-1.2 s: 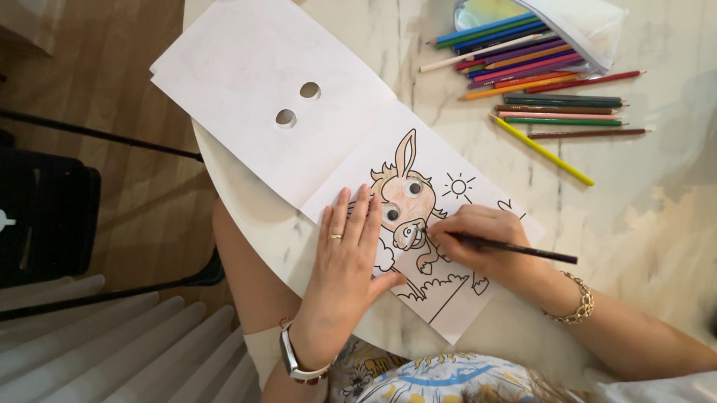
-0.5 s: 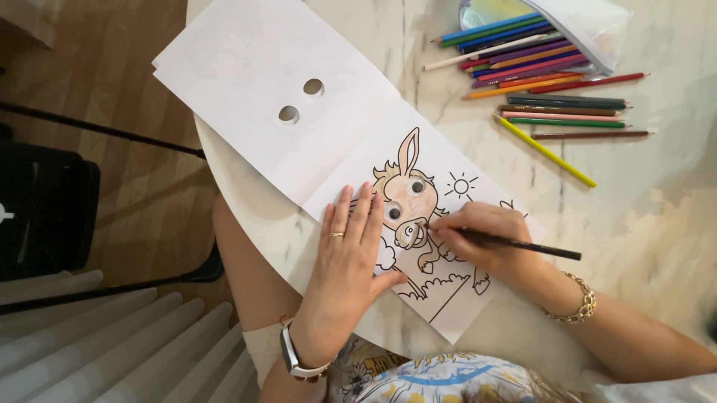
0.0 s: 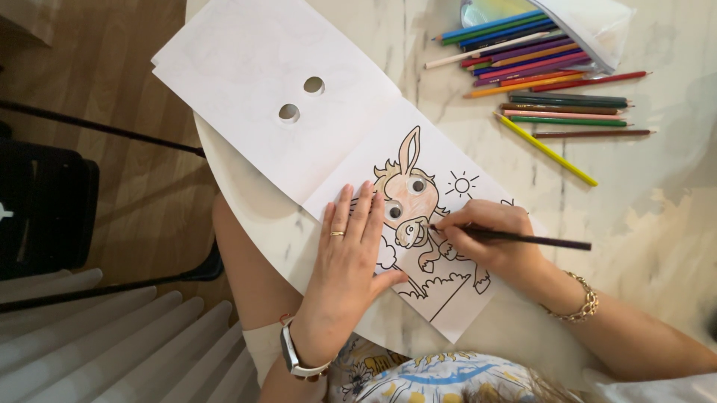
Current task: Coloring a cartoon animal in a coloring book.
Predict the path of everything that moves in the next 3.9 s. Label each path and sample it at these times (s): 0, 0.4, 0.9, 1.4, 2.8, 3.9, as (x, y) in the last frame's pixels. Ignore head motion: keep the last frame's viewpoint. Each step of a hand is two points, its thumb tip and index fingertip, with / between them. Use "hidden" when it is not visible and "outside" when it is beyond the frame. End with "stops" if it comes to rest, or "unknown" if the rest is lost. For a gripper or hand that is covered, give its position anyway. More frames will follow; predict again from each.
black colored pencil: (511, 236) (509, 236) (502, 250) (497, 252) (497, 258) (490, 261)
right hand: (450, 233)/(442, 226) (449, 232)/(442, 226) (443, 244)/(436, 233) (441, 248)/(436, 237) (440, 253)/(430, 244) (438, 250)/(428, 237)

